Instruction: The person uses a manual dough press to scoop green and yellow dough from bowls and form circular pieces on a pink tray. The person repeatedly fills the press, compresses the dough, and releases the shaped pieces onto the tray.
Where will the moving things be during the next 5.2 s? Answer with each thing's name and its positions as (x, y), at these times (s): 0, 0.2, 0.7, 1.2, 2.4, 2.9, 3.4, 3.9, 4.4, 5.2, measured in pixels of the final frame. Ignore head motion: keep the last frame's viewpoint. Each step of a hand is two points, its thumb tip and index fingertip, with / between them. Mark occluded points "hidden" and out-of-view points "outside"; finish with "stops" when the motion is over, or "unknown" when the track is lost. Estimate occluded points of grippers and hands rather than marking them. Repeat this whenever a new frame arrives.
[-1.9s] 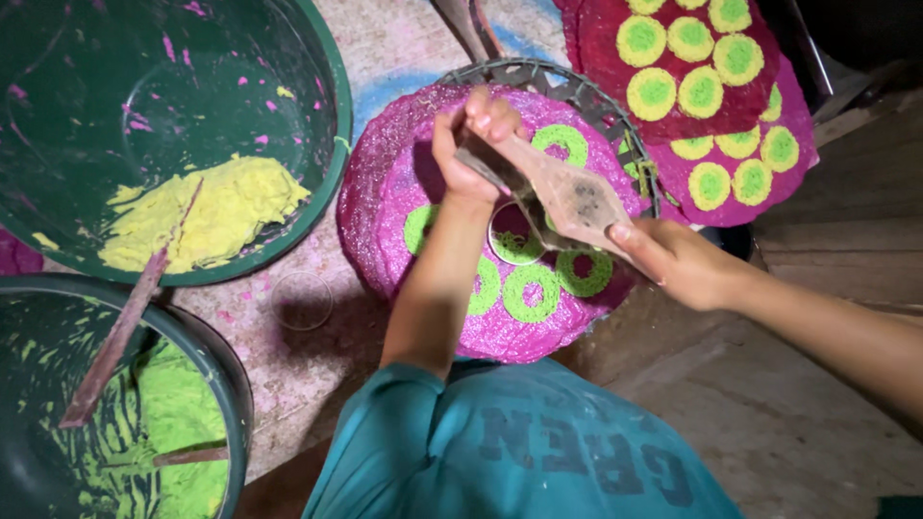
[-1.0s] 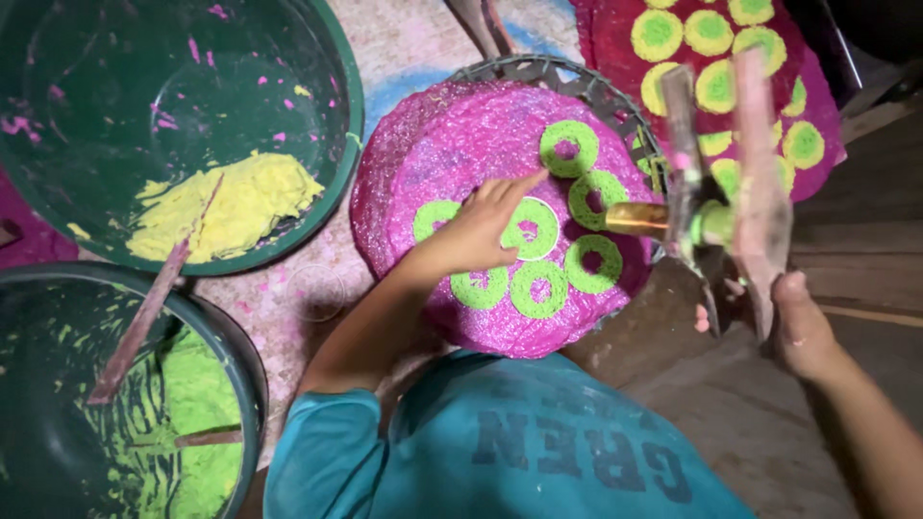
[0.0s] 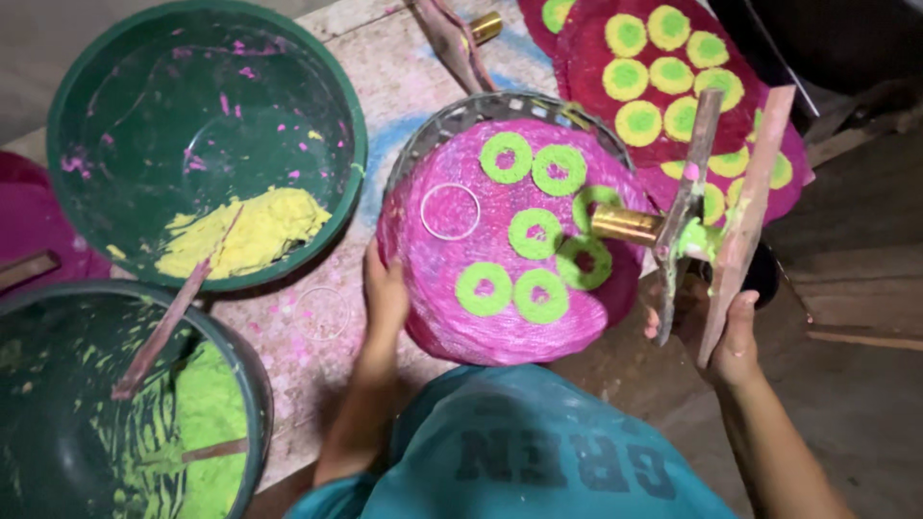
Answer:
wooden dough press with brass nozzle and green dough: (695, 236) (657, 236) (617, 263) (493, 254) (432, 210) (582, 198) (648, 265) (474, 375) outside outside
round pink tray on a basket: (512, 238) (499, 251) (74, 469) stops
thin white ring mold: (450, 212) (450, 212) (438, 246) (435, 239) (435, 239) (449, 229) (416, 263) (388, 248) stops
left hand: (398, 256)/(375, 229) (427, 280)/(388, 237) (452, 274)/(415, 209) (359, 165)/(435, 150) (312, 146)/(336, 167) (454, 257)/(425, 183) (425, 300)/(388, 226) (448, 390)/(465, 360) outside outside
right hand: (761, 295)/(665, 273) (723, 289)/(633, 271) (675, 320)/(619, 315) (564, 265)/(532, 302) (468, 216)/(493, 246) (638, 229)/(611, 263) (687, 321)/(622, 299) (532, 432)/(537, 375) outside outside

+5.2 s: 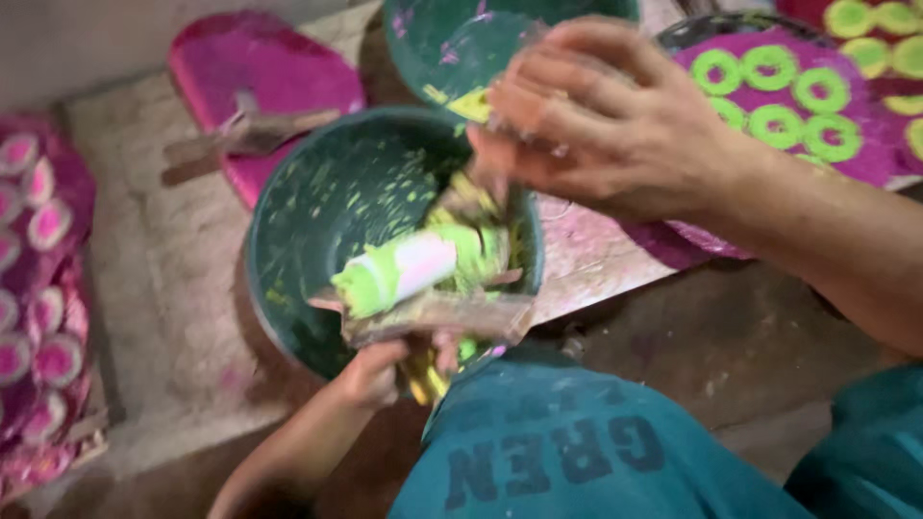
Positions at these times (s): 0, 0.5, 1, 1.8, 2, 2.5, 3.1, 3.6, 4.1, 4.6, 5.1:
wooden dough press with brass nozzle and green dough: (425, 296) (325, 248) (352, 233) (426, 211) (448, 217) (393, 179) (341, 141) (544, 196) (824, 258) (897, 238) (784, 194)
wooden spatula with green dough: (498, 280) (459, 271) (512, 253) (535, 234) (561, 223) (456, 167) (461, 207) (453, 238) (445, 264) stops
left hand: (405, 340)/(437, 320) (367, 277)/(357, 259) (382, 240)/(353, 210) (447, 235)/(438, 197) (469, 240)/(459, 175) (418, 181)/(374, 131) (386, 154)/(344, 112) (506, 270)/(533, 251) (742, 325)/(779, 289) (872, 294)/(881, 264) (767, 250)/(758, 226)
right hand: (546, 174)/(511, 166) (479, 267)/(492, 266) (538, 262)/(524, 258) (599, 261)/(553, 210) (535, 252)/(536, 235) (503, 208)/(467, 161) (477, 239)/(463, 205) (699, 216)/(664, 86) outside outside outside

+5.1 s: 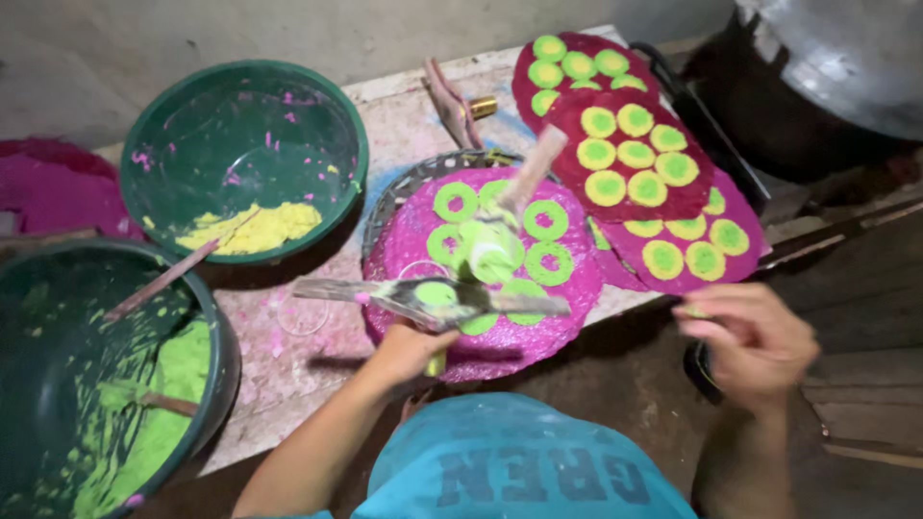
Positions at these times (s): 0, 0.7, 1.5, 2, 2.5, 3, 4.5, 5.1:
wooden dough press with brass nozzle and green dough: (461, 281) (471, 268) (412, 256) (426, 261) (397, 258) (384, 239) (388, 84) (376, 99)
wooden dough press with brass nozzle and yellow dough: (456, 111) (456, 111) (456, 111) (456, 111) (456, 111) (456, 111) (456, 111) (443, 52)
thin white ring mold: (424, 280) (424, 280) (424, 280) (424, 280) (424, 280) (424, 280) (346, 308) (322, 323)
left hand: (455, 333)/(452, 311) (470, 336)/(488, 308) (426, 301)/(443, 288) (326, 209)/(346, 197) (307, 221)/(322, 220) (298, 193)/(311, 197) (368, 324)/(319, 281) (367, 319)/(324, 280)
right hand: (690, 312)/(702, 301) (560, 223)/(565, 169) (465, 287)/(448, 248) (508, 267)/(503, 314) (451, 268)/(477, 315) (435, 256)/(458, 284) (396, 119)/(425, 101) (451, 87)/(477, 70)

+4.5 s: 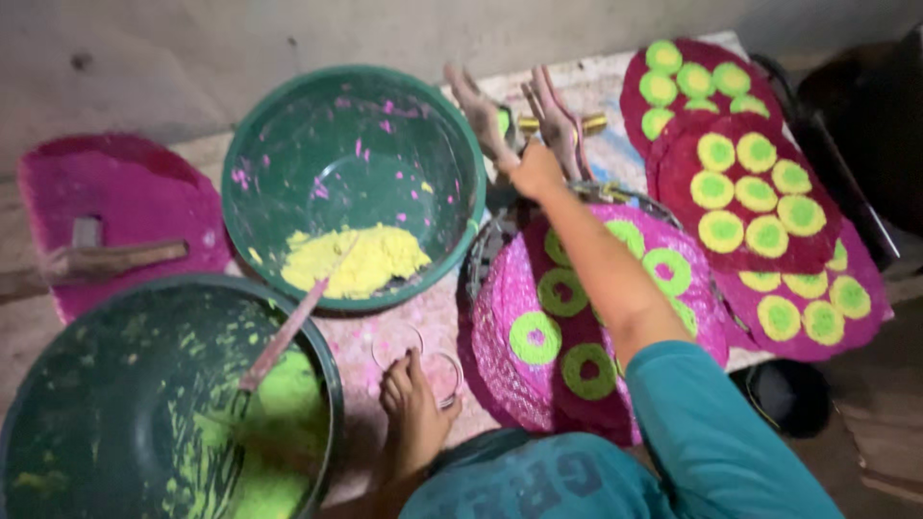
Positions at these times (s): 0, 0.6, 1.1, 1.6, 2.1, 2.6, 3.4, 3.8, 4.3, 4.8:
wooden dough press with brass nozzle and green dough: (495, 127) (476, 130) stops
wooden dough press with brass nozzle and yellow dough: (560, 127) (564, 105) (588, 87) (546, 318) (539, 324) (558, 316) outside outside (182, 341) (112, 164)
thin white ring mold: (437, 376) (403, 370) stops
pink-stained wooden spatula with yellow dough: (293, 320) (293, 320) (293, 320) (293, 320) (293, 320) (293, 320) (293, 320) (293, 320) (306, 278) (318, 239)
left hand: (459, 396)/(413, 346) (454, 386)/(415, 342) (479, 341)/(464, 309) (470, 248)/(482, 273) (471, 258)/(475, 281) (489, 312)/(490, 302) outside outside (156, 436)/(198, 401) (147, 196)/(149, 181)
right hand: (496, 164)/(528, 146) (561, 137)/(590, 121) (605, 141)/(601, 136) (593, 337)/(601, 373) (575, 348)/(585, 350) (604, 350)/(599, 357) outside outside (167, 304)/(112, 261) (351, 243)/(339, 222)

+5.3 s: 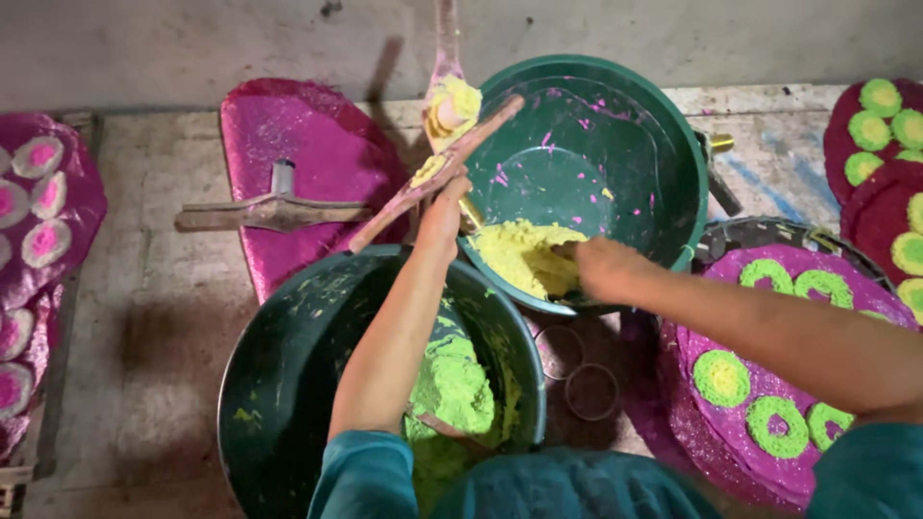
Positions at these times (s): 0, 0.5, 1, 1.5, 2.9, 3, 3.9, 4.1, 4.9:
wooden dough press with brass nozzle and yellow dough: (440, 148) (438, 143) (516, 257) (555, 312) (571, 359) (555, 358) (493, 277) (503, 272) (454, 176)
pink-stained wooden spatula with yellow dough: (562, 251) (536, 260) (689, 303) (781, 421) (729, 447) (746, 459) (682, 375) (585, 364) (598, 295)
left hand: (466, 182)/(463, 170) (462, 176)/(459, 163) (529, 284)/(517, 236) (564, 345)/(567, 309) (593, 380)/(589, 327) (577, 368)/(574, 328) (525, 305)/(500, 251) (539, 285)/(511, 234) (484, 220)/(474, 201)
right hand: (583, 275)/(556, 250) (554, 280)/(528, 258) (736, 334)/(703, 311) (772, 467)/(715, 410) (669, 461)/(653, 423) (695, 487)/(674, 445) (711, 418)/(708, 379) (611, 406)/(605, 363) (619, 321)/(597, 287)

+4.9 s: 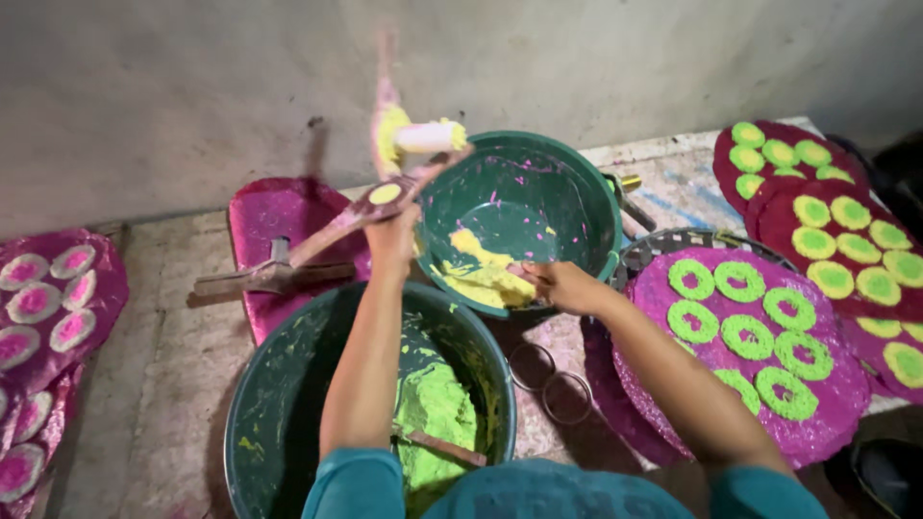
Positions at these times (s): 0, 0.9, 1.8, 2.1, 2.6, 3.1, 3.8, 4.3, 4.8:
wooden dough press with brass nozzle and yellow dough: (389, 180) (626, 401) outside (916, 349) (745, 351) (744, 345) (722, 346) (788, 365) (784, 340)
round pink tray on a basket: (743, 349) (743, 349) (694, 345) (701, 339) (749, 312) stops
pink-stained wooden spatula with yellow dough: (519, 270) (540, 274) stops
left hand: (416, 211)/(408, 200) (659, 466)/(665, 424) (610, 412)/(588, 381) (608, 369)/(591, 337) (653, 272)/(697, 260) (652, 284)/(661, 267) (635, 273)/(654, 270) (688, 288)/(704, 286) (700, 258)/(719, 261)
right hand: (531, 281)/(514, 259) (675, 448)/(682, 401) outside/(909, 408) outside/(860, 394) (840, 382)/(750, 425) (799, 364)/(757, 391) (761, 375)/(760, 421) (838, 397)/(843, 450) (830, 367)/(799, 389)

